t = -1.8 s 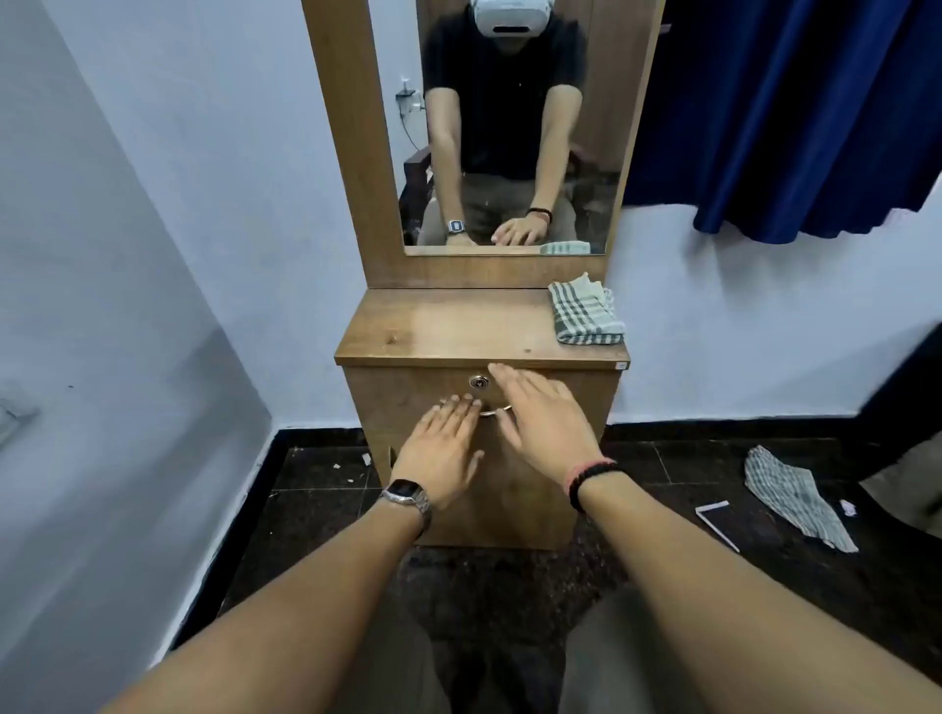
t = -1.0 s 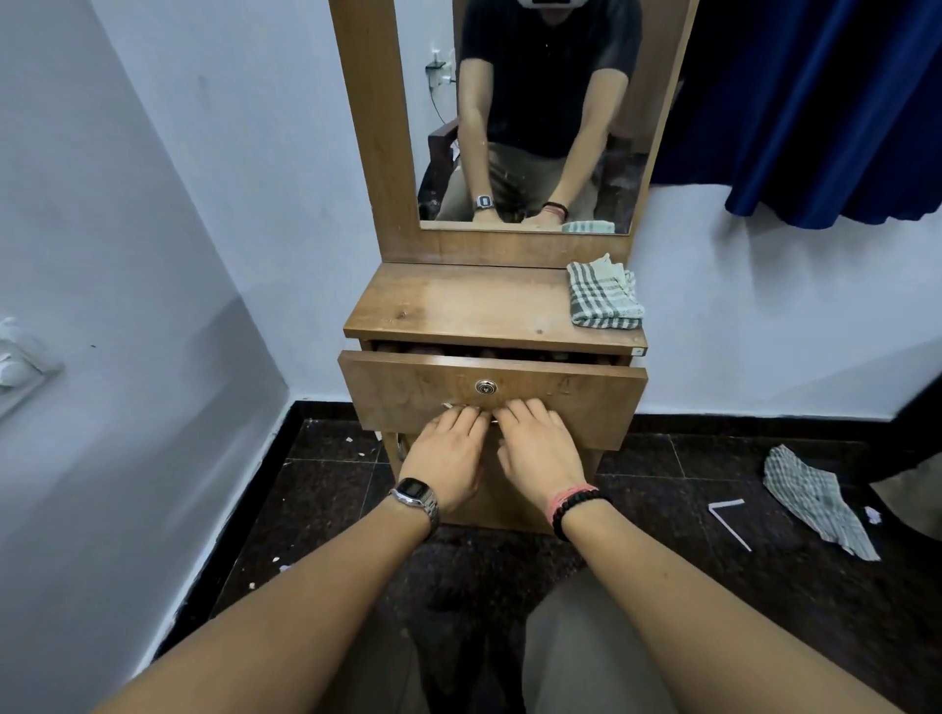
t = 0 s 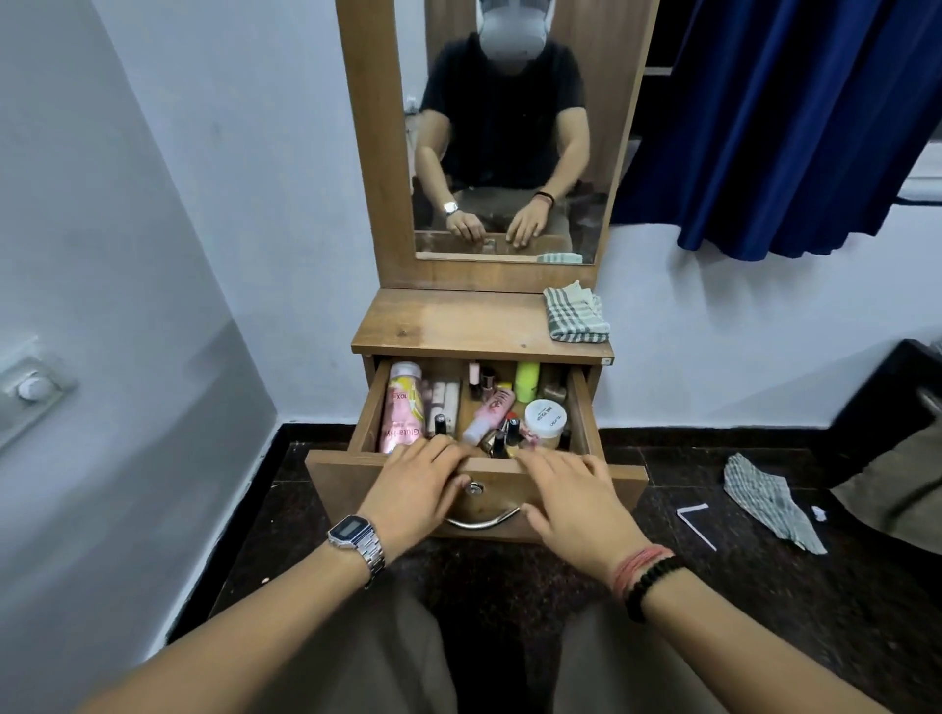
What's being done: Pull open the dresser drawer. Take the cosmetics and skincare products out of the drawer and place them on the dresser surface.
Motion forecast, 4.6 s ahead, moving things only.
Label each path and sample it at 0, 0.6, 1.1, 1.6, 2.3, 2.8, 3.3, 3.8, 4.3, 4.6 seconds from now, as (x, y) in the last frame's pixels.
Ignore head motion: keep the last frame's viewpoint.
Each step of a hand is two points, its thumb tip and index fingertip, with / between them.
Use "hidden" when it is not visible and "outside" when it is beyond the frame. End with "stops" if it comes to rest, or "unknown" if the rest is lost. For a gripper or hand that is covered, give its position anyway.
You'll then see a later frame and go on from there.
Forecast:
wooden dresser drawer: (475, 487) (476, 525) stops
pink Vaseline lotion tube: (402, 409) (402, 409) (402, 409) (402, 409) (398, 447) (386, 448) (378, 449) (417, 384) (529, 381) (551, 404)
clear plastic case of press-on nails: (440, 402) (440, 402) (440, 402) (440, 402) (440, 402) (440, 402) (440, 402) (440, 402) (440, 402) (433, 429)
left hand: (468, 473)/(474, 448) (468, 516)/(467, 490) (472, 512)/(468, 487) (402, 401)/(406, 357) (415, 397)/(397, 379) (399, 400)/(384, 379) (396, 401)/(385, 383) (395, 282)/(379, 282) (433, 345)/(431, 358) (418, 461)/(422, 421)
right hand: (517, 498)/(512, 442) (511, 536)/(488, 483) (505, 565)/(487, 481) (504, 575)/(485, 480) (503, 577)/(485, 482) (500, 579)/(484, 481) (497, 580)/(483, 482) (486, 539)/(485, 447) (580, 377)/(572, 368) (600, 405)/(592, 398)

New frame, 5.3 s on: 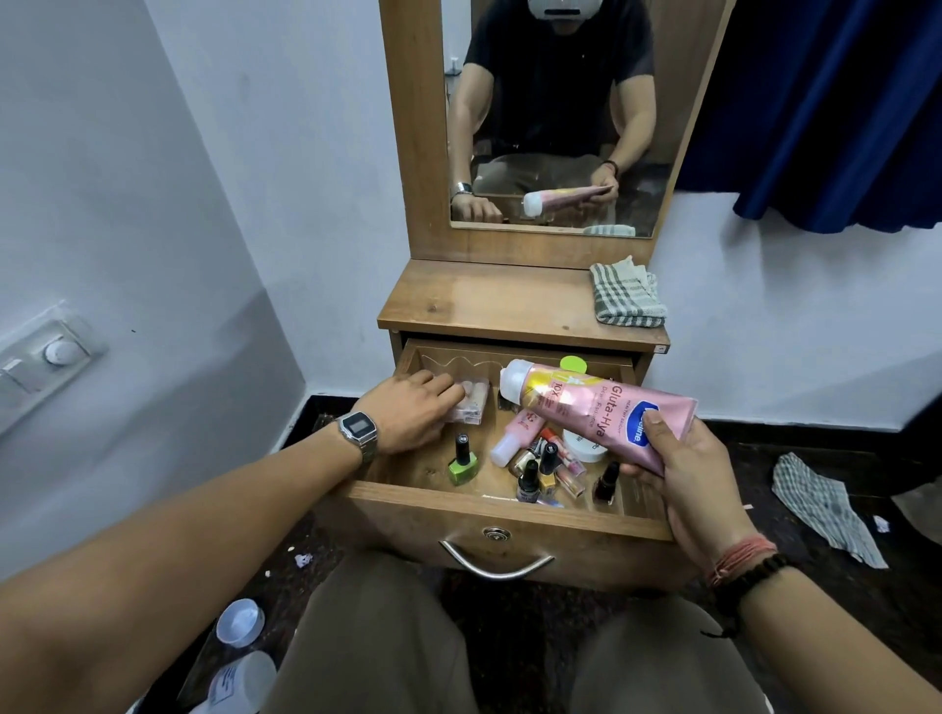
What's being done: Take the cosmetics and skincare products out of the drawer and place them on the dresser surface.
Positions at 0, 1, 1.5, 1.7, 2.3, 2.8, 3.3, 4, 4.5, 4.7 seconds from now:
pink Vaseline lotion tube: (598, 409) (600, 410) (597, 409) (596, 410) (595, 411) (597, 407) (564, 317) (431, 197) stops
clear plastic case of press-on nails: (465, 402) (462, 292) (465, 288) (463, 284) (453, 277) stops
left hand: (441, 419)/(447, 397) (419, 322)/(415, 309) (446, 318)/(446, 302) (447, 318)/(447, 300) (431, 299)/(449, 281) (514, 352)/(523, 322) (520, 370)/(510, 307) (467, 239)/(418, 221) (446, 228)/(416, 209) (472, 288)/(470, 277)
right hand: (649, 411)/(640, 402) (650, 417)/(640, 408) (647, 414)/(639, 407) (645, 415)/(636, 407) (644, 419)/(634, 409) (647, 414)/(634, 405) (652, 332)/(615, 324) (572, 370)/(554, 369) (594, 366)/(584, 363) (600, 385)/(591, 374)

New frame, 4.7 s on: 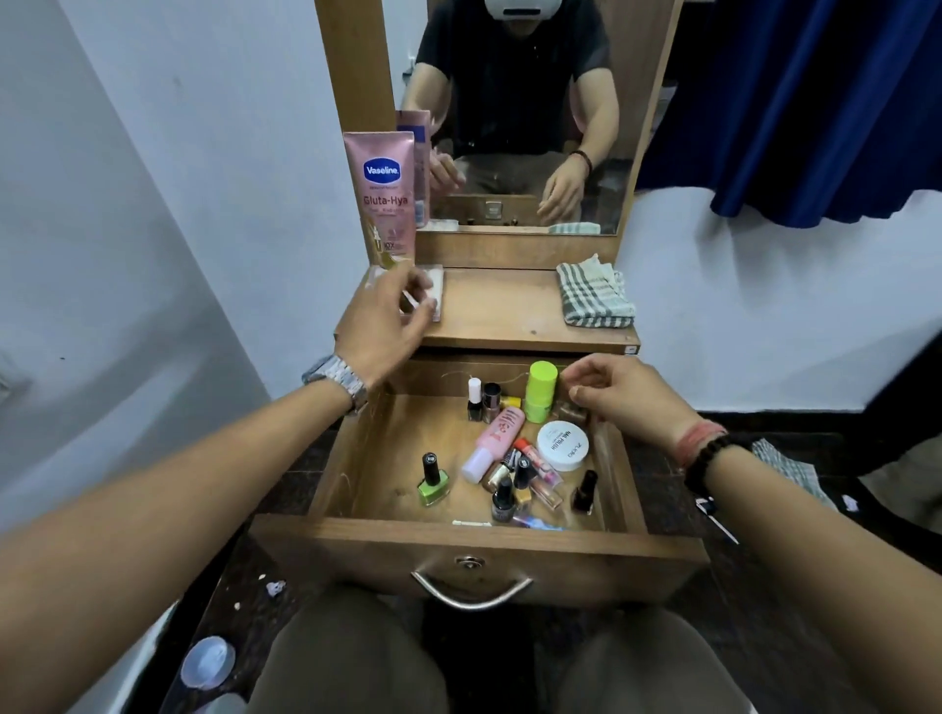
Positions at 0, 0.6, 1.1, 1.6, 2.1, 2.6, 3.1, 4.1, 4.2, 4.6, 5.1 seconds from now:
round white cream jar: (562, 445) (555, 451) (559, 454) (561, 425) (521, 387) (473, 306) (469, 291) (476, 271) (484, 280) stops
lime green cylindrical bottle: (540, 390) (540, 390) (540, 390) (540, 390) (540, 390) (540, 390) (540, 390) (540, 390) (540, 390) (540, 390) (556, 402)
left hand: (431, 297)/(428, 285) (460, 421)/(462, 398) (452, 422)/(454, 410) (456, 413)/(463, 391) (507, 369)/(504, 358) (464, 309)/(454, 288) (463, 299)/(447, 279) (485, 300)/(485, 289) (508, 304)/(515, 294) (559, 381)/(555, 360) (554, 400)/(553, 375)
right hand: (571, 393)/(561, 381) (577, 453)/(543, 431) (580, 459)/(541, 433) (563, 415)/(555, 388) (528, 376)/(531, 351) (535, 456)/(535, 420) (527, 494)/(520, 460) (523, 504)/(517, 464) (522, 507)/(516, 467) (522, 509)/(513, 466) (523, 514)/(512, 475)

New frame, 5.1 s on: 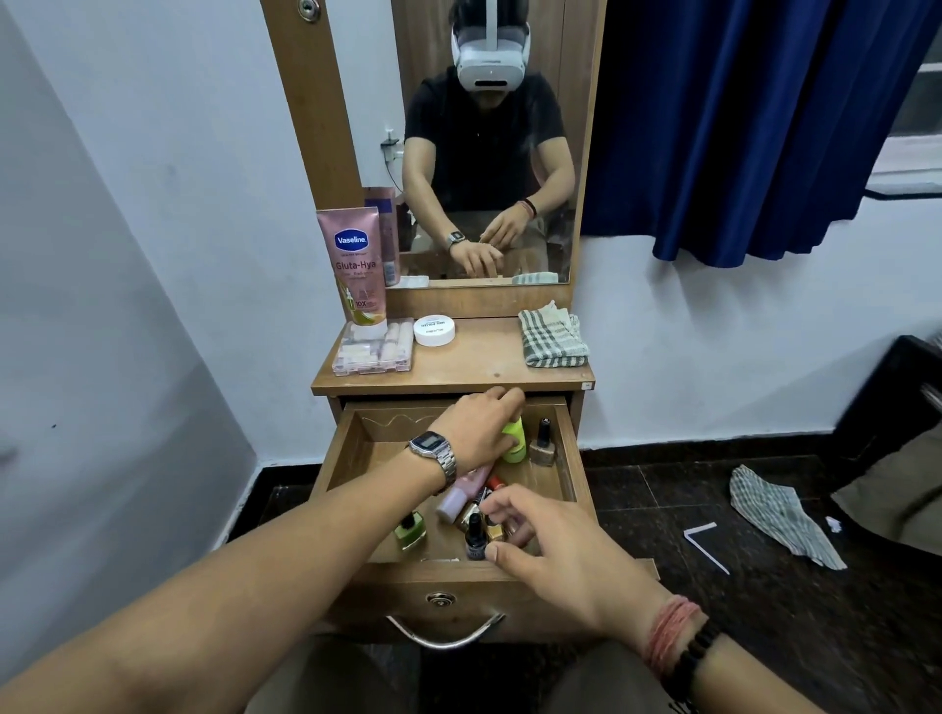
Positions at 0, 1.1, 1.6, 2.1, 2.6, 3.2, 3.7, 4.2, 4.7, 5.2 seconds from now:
lime green cylindrical bottle: (514, 439) (432, 328) stops
beige nail polish with black cap: (543, 445) (543, 445) (543, 445) (544, 447) (480, 405) (433, 354) stops
green nail polish with black cap: (409, 530) (409, 530) (409, 530) (409, 530) (409, 530) (409, 530) (409, 530) (408, 527) (402, 498) (355, 366)
left hand: (518, 437)/(515, 413) (435, 315)/(432, 299) (526, 386)/(535, 380) (538, 440)/(546, 426) (471, 390)/(480, 376) (431, 332)/(431, 314) (440, 363)/(443, 338) (424, 514)/(421, 490) (398, 483)/(403, 477) (345, 342)/(353, 332)
right hand: (482, 545)/(472, 509) (487, 547)/(478, 511) (491, 549)/(484, 512) (502, 559)/(489, 524) (492, 559)/(481, 525) (501, 561)/(485, 527) (500, 560)/(487, 525) (496, 563)/(486, 530) stops

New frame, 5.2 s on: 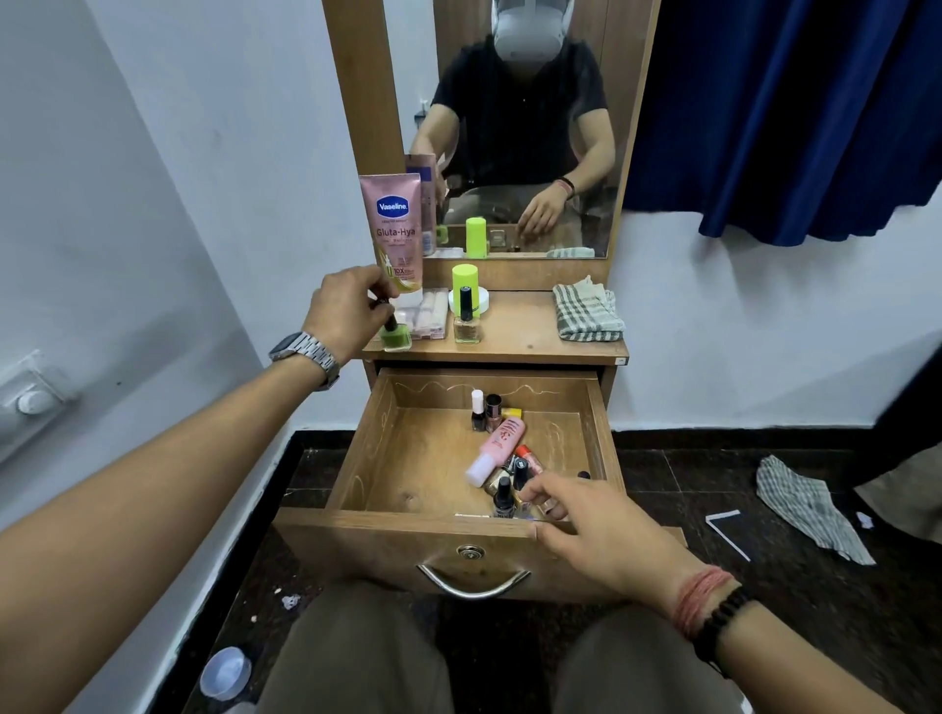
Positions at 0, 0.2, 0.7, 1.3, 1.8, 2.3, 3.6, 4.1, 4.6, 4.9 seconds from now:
small pink bottle with pale cap: (496, 450) (496, 450) (496, 450) (496, 450) (496, 450) (500, 443) (506, 270) stops
left hand: (385, 305)/(394, 296) (385, 302)/(395, 295) (387, 324)/(394, 301) (379, 332)/(393, 313) (480, 454)/(471, 435) (483, 456)/(473, 439) (505, 243)/(520, 231) (508, 237)/(520, 228) (523, 227)/(542, 219) (535, 361)/(545, 355)
right hand: (524, 521)/(515, 494) (525, 522)/(516, 495) (524, 523)/(517, 495) (525, 521)/(515, 494) (525, 523)/(516, 499) (525, 521)/(518, 499) (522, 516)/(509, 513) (523, 517)/(513, 513) (523, 518)/(511, 513) (569, 484)/(556, 477)

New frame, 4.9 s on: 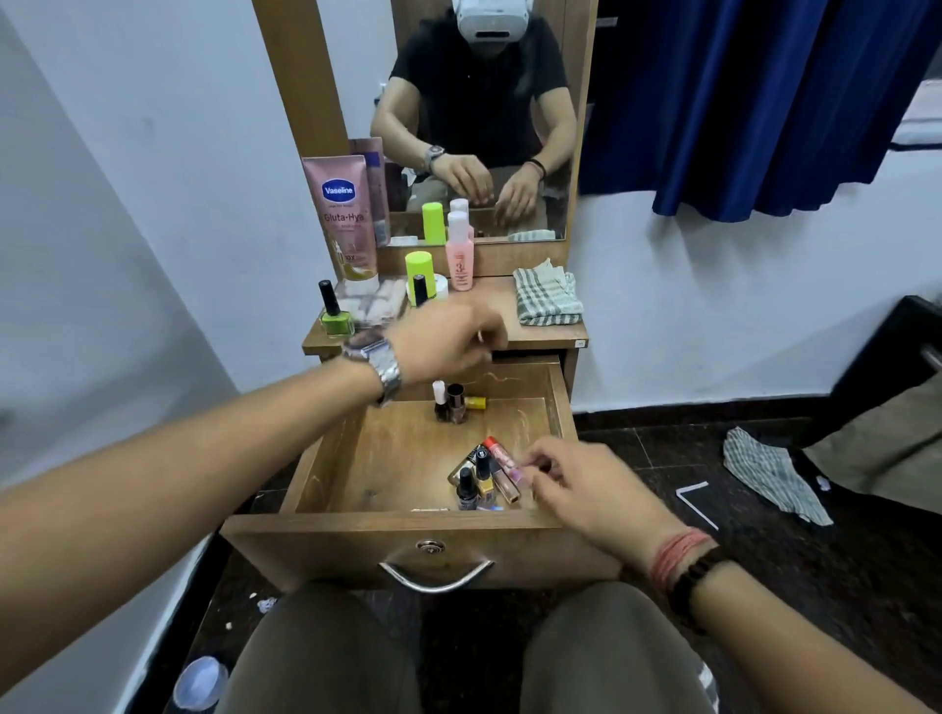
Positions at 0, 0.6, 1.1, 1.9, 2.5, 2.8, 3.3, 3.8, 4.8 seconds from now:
dark maroon nail polish: (543, 472) (544, 482) (542, 455) (491, 302) (461, 284) stops
amber nail polish with black cap: (484, 474) (484, 474) (484, 474) (484, 474) (484, 474) (484, 474) (477, 460) (480, 450) (369, 313)
left hand: (490, 349)/(500, 341) (551, 469)/(545, 447) (545, 436)/(545, 429) (474, 422)/(472, 423) (459, 446)/(463, 447) (449, 445)/(458, 442) (486, 465)/(496, 437) (482, 432)/(489, 425) (378, 280)/(369, 272)
right hand: (526, 471)/(514, 465) (570, 463)/(557, 432) (554, 466)/(556, 424) (481, 324)/(490, 303) (459, 301)/(465, 279) (477, 299)/(473, 283) (531, 459)/(517, 447) (528, 477)/(507, 458) (515, 486)/(498, 470)

